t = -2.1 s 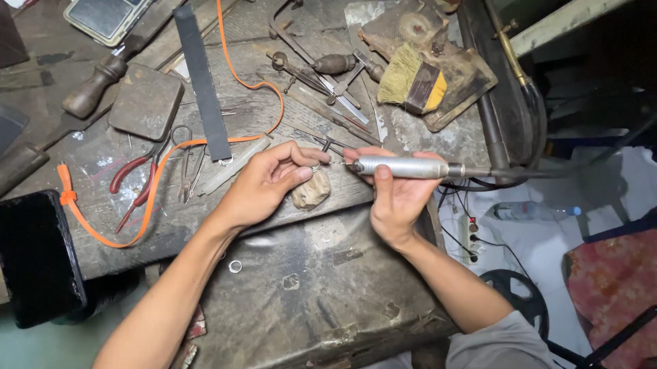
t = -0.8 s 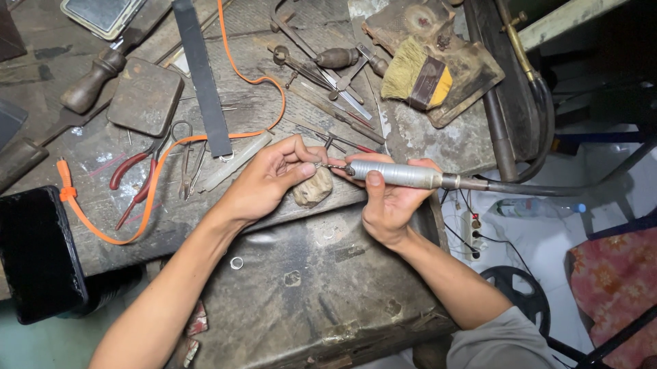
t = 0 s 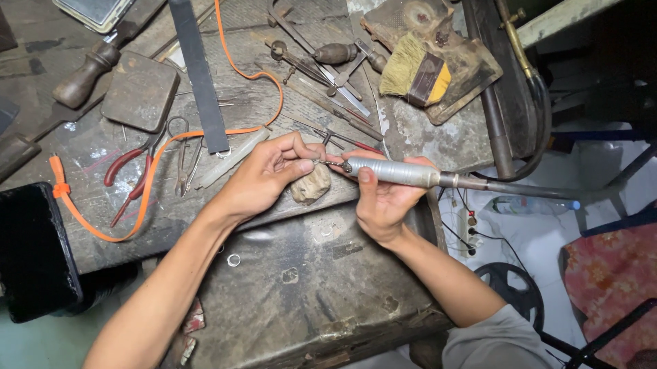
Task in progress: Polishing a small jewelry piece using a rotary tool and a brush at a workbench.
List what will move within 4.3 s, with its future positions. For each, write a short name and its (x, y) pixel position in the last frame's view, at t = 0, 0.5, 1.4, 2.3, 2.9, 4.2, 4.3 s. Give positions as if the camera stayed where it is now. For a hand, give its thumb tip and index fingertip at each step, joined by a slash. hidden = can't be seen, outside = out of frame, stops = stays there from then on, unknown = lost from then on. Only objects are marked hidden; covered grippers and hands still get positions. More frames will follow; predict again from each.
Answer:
silver rotary tool handpiece: (393, 172) (392, 175) (392, 175) (388, 183) stops
right hand: (364, 168)/(401, 162) (363, 168)/(396, 164) (357, 169)/(391, 166) (364, 180)/(397, 175) (357, 180)/(394, 177) stops

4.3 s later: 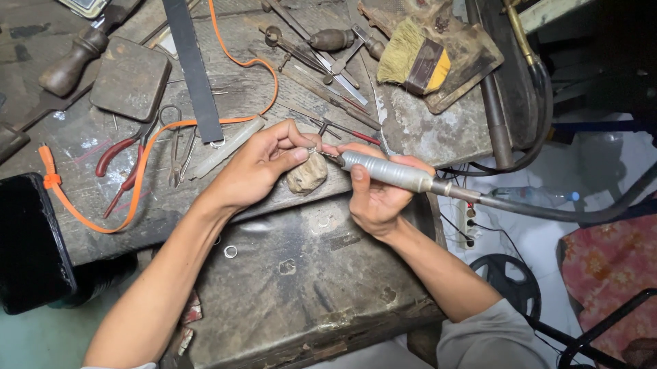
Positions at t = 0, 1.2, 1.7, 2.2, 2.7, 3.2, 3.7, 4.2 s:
right hand: (355, 165)/(391, 160) (351, 164)/(384, 159) (356, 159)/(387, 152) (350, 161)/(379, 152) (357, 163)/(387, 155) (354, 164)/(384, 158) (347, 160)/(373, 146) (345, 160)/(366, 145)

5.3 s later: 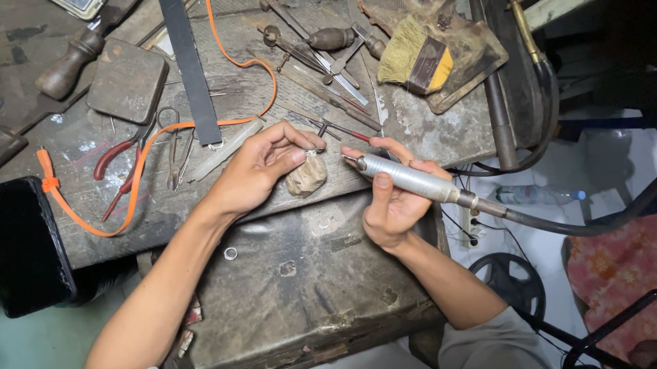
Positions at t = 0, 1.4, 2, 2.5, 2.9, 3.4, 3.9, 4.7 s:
silver rotary tool handpiece: (409, 179) (418, 185) (392, 190) (395, 186) (410, 180) (406, 173) (398, 174) (391, 171)
small silver ring: (311, 153) (285, 150) (285, 150) (285, 150) (285, 150) (311, 152) stops
pale gray sharpening stone: (227, 149) (235, 144) (290, 169) (293, 173) (224, 153) stops
left hand: (304, 154)/(312, 146) (244, 184)/(239, 168) (278, 188)/(279, 176) (276, 195)/(280, 184) (278, 165)/(290, 143) (305, 158)/(312, 140) (307, 156)/(317, 150) (311, 158)/(313, 151)
right hand: (387, 171)/(417, 166) (391, 178)/(426, 170) (369, 188)/(400, 179) (371, 186)/(400, 175) (385, 177)/(414, 165) (387, 168)/(409, 158) (376, 169)/(403, 158) (371, 165)/(398, 156)

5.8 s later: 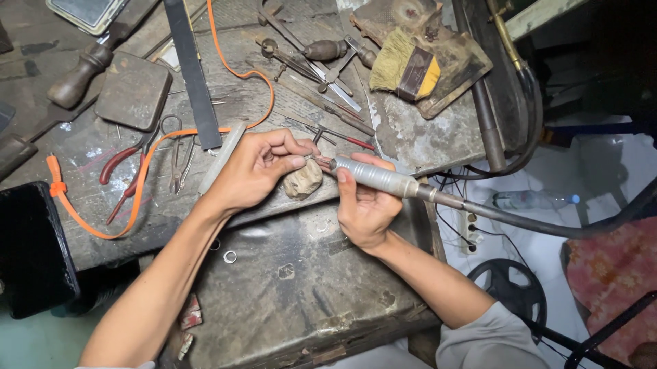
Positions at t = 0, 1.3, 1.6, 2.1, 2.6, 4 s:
silver rotary tool handpiece: (377, 178) (376, 177) (376, 177) (380, 177) (384, 177) (390, 163)
small silver ring: (308, 157) (308, 156) (308, 157) (309, 156) (308, 155) (294, 141)
left hand: (306, 161)/(311, 155) (307, 162)/(310, 157) (306, 162)/(311, 158) (304, 161)/(309, 155) (302, 159)/(308, 150) (292, 147)/(298, 129)
right hand: (343, 168)/(358, 158) (344, 167)/(358, 157) (344, 168)/(358, 158) (347, 165)/(356, 154) (360, 170)/(368, 157) (380, 166)/(375, 171)

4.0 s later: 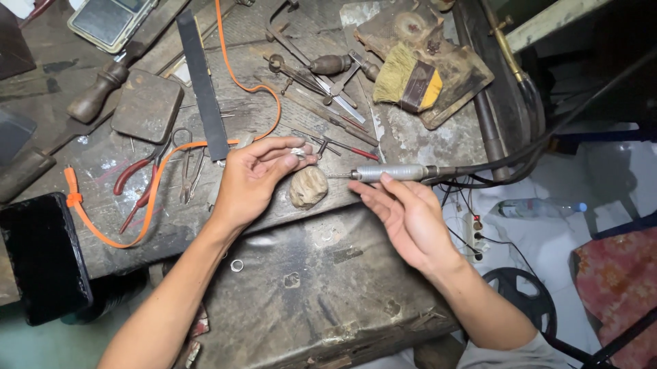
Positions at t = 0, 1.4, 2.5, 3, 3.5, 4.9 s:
silver rotary tool handpiece: (392, 173) (381, 170) (359, 122) (369, 134) stops
small silver ring: (299, 153) (298, 215) (285, 228) (294, 106) (275, 184) (298, 239)
yellow-handled brush: (410, 80) (334, 209) (332, 150) (350, 150) (350, 159) (334, 228)
left hand: (297, 158)/(303, 141) (293, 218)/(296, 189) (297, 235)/(281, 237) (295, 119)/(290, 111) (277, 191)/(271, 193) (300, 244)/(298, 225)
right hand: (383, 176)/(378, 182) (351, 215)/(352, 193) (355, 163)/(338, 152) (365, 160)/(353, 150) (384, 155)/(347, 160) (347, 234)/(343, 219)

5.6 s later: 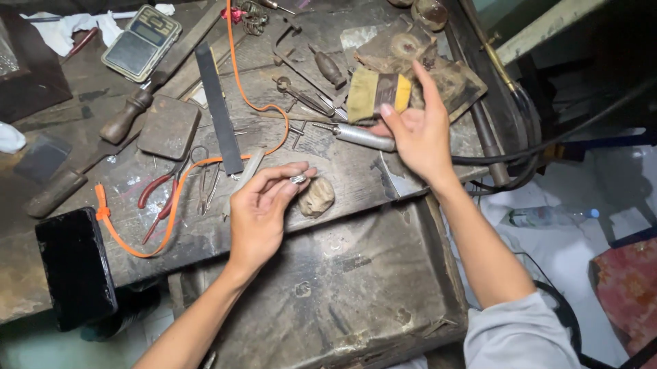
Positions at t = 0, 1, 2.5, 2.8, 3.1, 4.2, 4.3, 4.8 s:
silver rotary tool handpiece: (364, 137) (405, 195) (390, 185) (389, 185) (407, 172) (393, 173) (392, 172) (388, 173)
small silver ring: (299, 179) (307, 177) (295, 181) (295, 181) (295, 181) (321, 175) stops
pale gray sharpening stone: (249, 170) (249, 170) (312, 187) (313, 188) (225, 195) (239, 185) stops
left hand: (295, 184)/(300, 172) (304, 182)/(311, 165) (313, 206)/(306, 190) (312, 206)/(306, 190) (288, 186)/(293, 166) (317, 177)/(322, 171) stops
right hand: (386, 111)/(412, 63) (399, 212)/(412, 185) (374, 191)/(421, 179) (372, 189)/(418, 178) (396, 173)/(422, 159) (380, 183)/(416, 180) stops

